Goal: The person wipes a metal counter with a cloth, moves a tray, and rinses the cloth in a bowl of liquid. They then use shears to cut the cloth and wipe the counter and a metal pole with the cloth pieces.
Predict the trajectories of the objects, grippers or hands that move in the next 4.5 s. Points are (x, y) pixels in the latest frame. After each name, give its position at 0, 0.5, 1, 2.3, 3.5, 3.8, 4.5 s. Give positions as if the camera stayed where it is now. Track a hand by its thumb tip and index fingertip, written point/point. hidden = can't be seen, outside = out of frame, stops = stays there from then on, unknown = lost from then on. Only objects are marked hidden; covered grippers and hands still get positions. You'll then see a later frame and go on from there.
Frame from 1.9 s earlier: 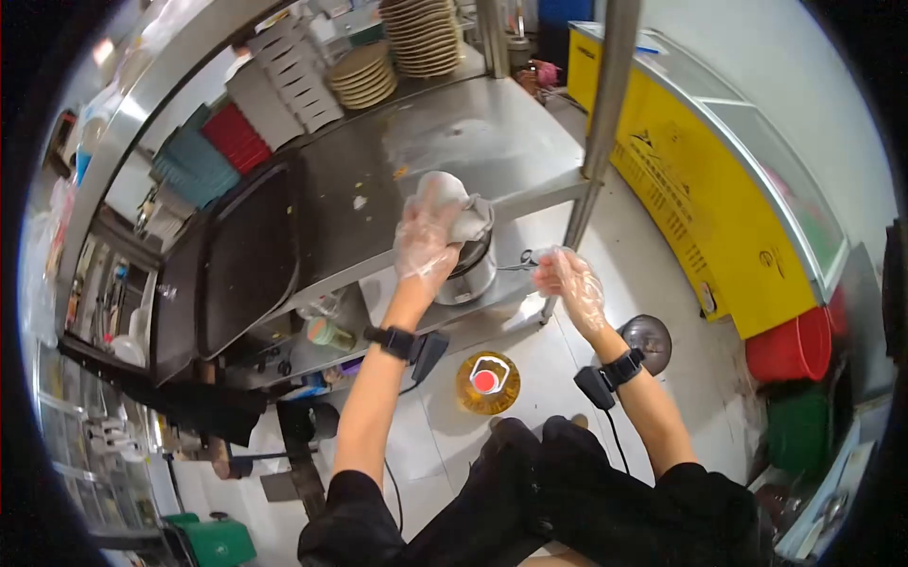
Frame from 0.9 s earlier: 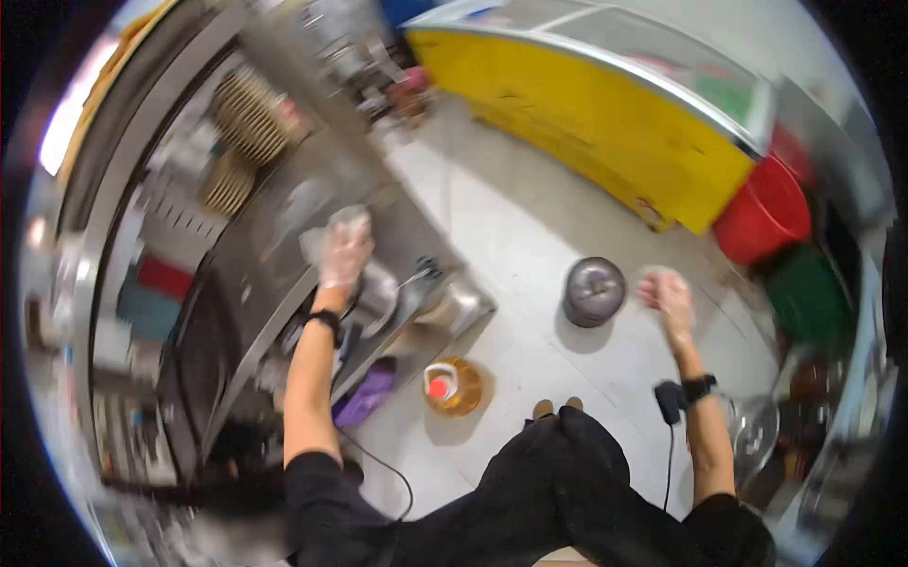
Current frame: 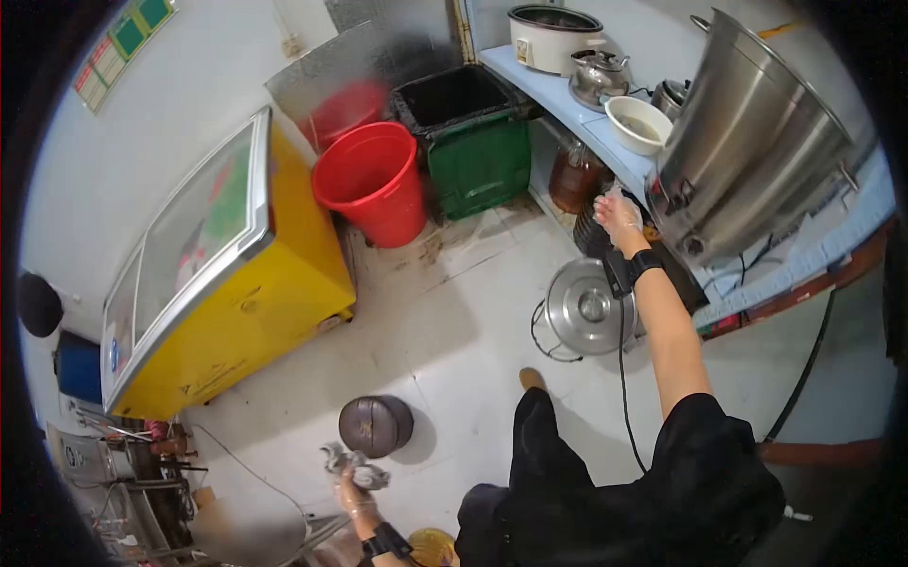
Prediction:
light grey cloth: (355, 466) (450, 340) (438, 366) outside hidden hidden hidden
white plastic basin with blue handles: (637, 125) (643, 127) (633, 130) outside outside hidden outside
left hand: (351, 468)/(348, 457) (448, 338)/(431, 336) (441, 359)/(421, 368) outside unknown
right hand: (611, 187)/(604, 196) (646, 145)/(628, 153) (638, 144)/(630, 146) outside outside outside outside

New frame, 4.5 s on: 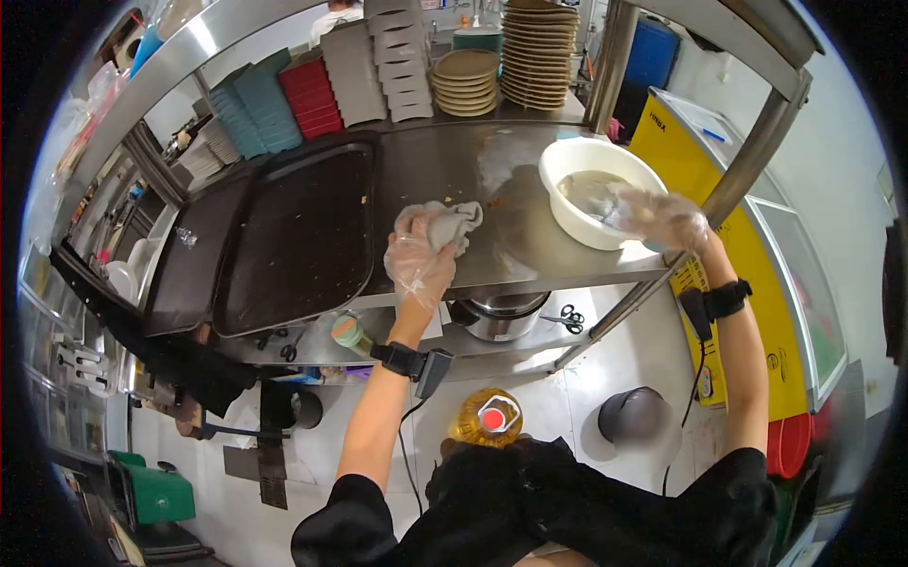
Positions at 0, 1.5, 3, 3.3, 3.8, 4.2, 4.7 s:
blue-grey cloth: (603, 203) (608, 171) (479, 180) (465, 179) stops
dark brown serving tray: (299, 235) (299, 235) (299, 235) (299, 235) (286, 238) (277, 234) (207, 285)
left hand: (452, 245)/(435, 215) (464, 249)/(443, 218) (413, 256)/(390, 230) (266, 330)/(267, 328) (245, 292)/(272, 306) (235, 284)/(249, 283) (181, 353)/(185, 348)
right hand: (626, 224)/(626, 198) (629, 144)/(618, 132) (474, 184)/(478, 145) (405, 203)/(413, 186) (361, 250)/(371, 260) (370, 253)/(364, 228) (263, 287)/(280, 267)

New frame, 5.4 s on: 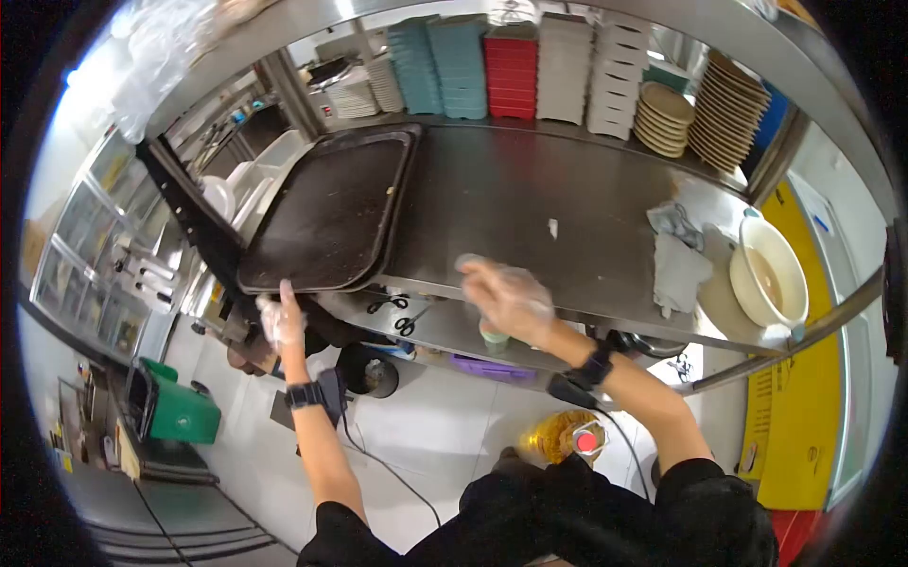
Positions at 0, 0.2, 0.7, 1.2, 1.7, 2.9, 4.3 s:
light grey cloth: (678, 274) (678, 274) (686, 278) (597, 235) (687, 279) (597, 173) (608, 181)
left hand: (282, 281)/(275, 295) (349, 264)/(322, 248) (691, 289)/(692, 248) (590, 254)/(597, 227) (659, 285)/(683, 274) (583, 165)/(604, 153) (611, 185)/(614, 179)
right hand: (473, 282)/(471, 269) (632, 281)/(626, 267) (719, 306)/(721, 278) (721, 295)/(720, 281) (721, 297)/(720, 281) (720, 302)/(719, 284) (724, 299)/(724, 291)

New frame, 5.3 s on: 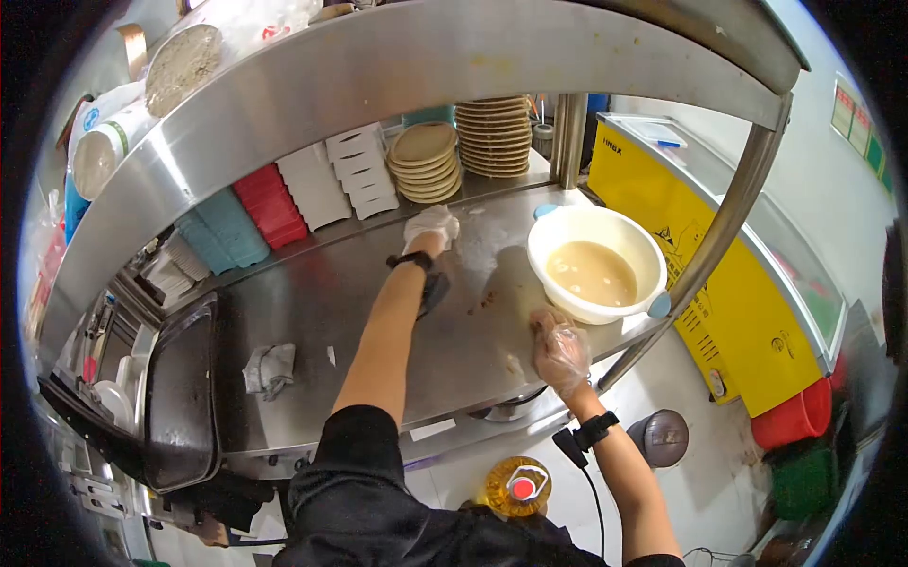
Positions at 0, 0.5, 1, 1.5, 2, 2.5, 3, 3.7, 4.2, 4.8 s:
light grey cloth: (433, 224) (377, 231) (487, 290) (424, 278) (402, 361) (510, 357) (409, 398) (245, 338) (272, 322) (262, 372)
white plastic basin with blue handles: (596, 264) (596, 264) (596, 264) (596, 264) (596, 264) (596, 264) (592, 263) (428, 287) (396, 300) (388, 310)
blue-grey cloth: (270, 369) (270, 369) (270, 369) (270, 369) (270, 369) (270, 369) (270, 369) (270, 369) (270, 369) (292, 317)
left hand: (445, 236)/(448, 218) (389, 238)/(392, 229) (469, 298)/(488, 277) (420, 284)/(434, 267) (378, 373)/(401, 353) (498, 361)/(512, 346) (381, 411)/(419, 385) (251, 354)/(247, 327) (277, 364)/(264, 340) (280, 317)/(269, 310)
right hand: (545, 331)/(540, 322) (543, 328)/(537, 319) (542, 337)/(536, 322) (543, 336)/(538, 314) (561, 343)/(559, 330) (625, 298)/(588, 324) (616, 293)/(598, 295) (467, 309)/(461, 319) (449, 332)/(450, 350) (436, 354)/(430, 354)

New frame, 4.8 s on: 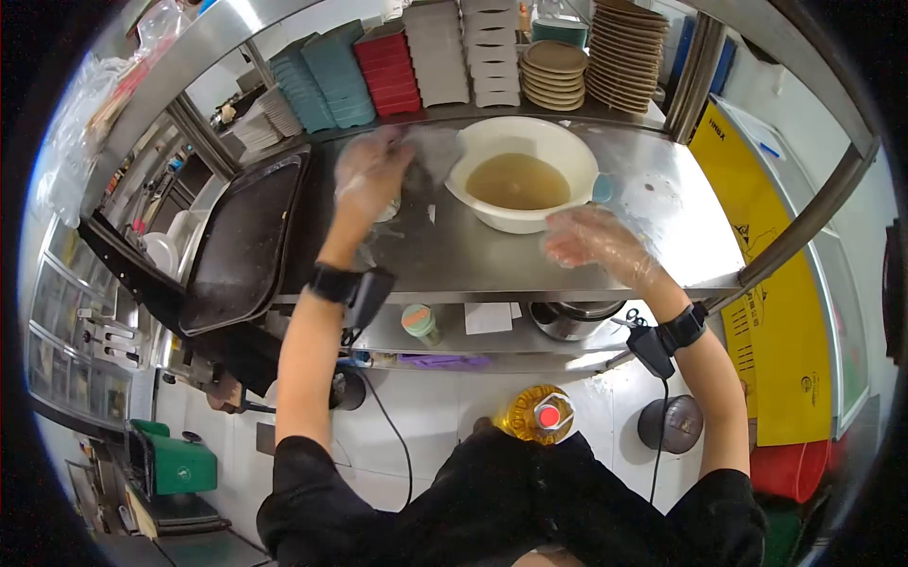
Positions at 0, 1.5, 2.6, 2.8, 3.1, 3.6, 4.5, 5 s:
white plastic basin with blue handles: (522, 173) (522, 173) (522, 173) (515, 171) (513, 167) (500, 165) stops
blue-grey cloth: (423, 152) (538, 144) (554, 165) (563, 176) (552, 165) (583, 154) (613, 219) (560, 222)
left hand: (411, 149)/(397, 143) (449, 243)/(447, 235) (486, 209)/(479, 194) (543, 219)/(528, 192) (554, 218)/(532, 200) (530, 201)/(508, 185) (501, 240)/(505, 229) (504, 246)/(512, 232)
right hand: (563, 216)/(549, 222) (548, 184)/(549, 158) (549, 183)/(545, 151) (534, 142)/(535, 151) (521, 143)/(543, 150) (563, 132)/(583, 109) (609, 235)/(601, 215) (568, 238)/(555, 226)

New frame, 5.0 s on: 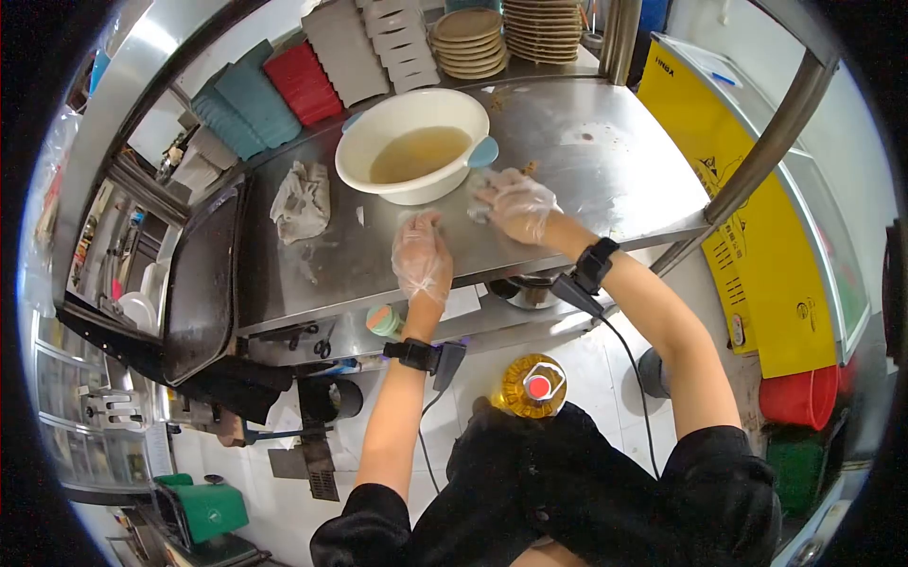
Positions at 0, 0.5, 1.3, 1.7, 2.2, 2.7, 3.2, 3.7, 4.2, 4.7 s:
blue-grey cloth: (491, 194) (540, 202) (539, 203) (358, 255) (580, 213) (437, 244) (627, 195) (605, 181) (591, 145) (548, 129)
left hand: (431, 234)/(436, 218) (491, 220)/(484, 203) (574, 213)/(565, 187) (392, 245)/(375, 229) (600, 220)/(596, 201) (463, 233)/(449, 214) (648, 206)/(641, 177) (559, 204)/(550, 179) (555, 204)/(551, 190) (554, 203)/(544, 193)
right hand: (502, 209)/(487, 199) (549, 227)/(531, 191) (645, 191)/(640, 170) (643, 188)/(639, 171) (640, 185)/(639, 173) (642, 196)/(638, 172) (652, 188)/(651, 161) (602, 199)/(589, 172) (602, 166)/(585, 156) (554, 135)/(533, 120)

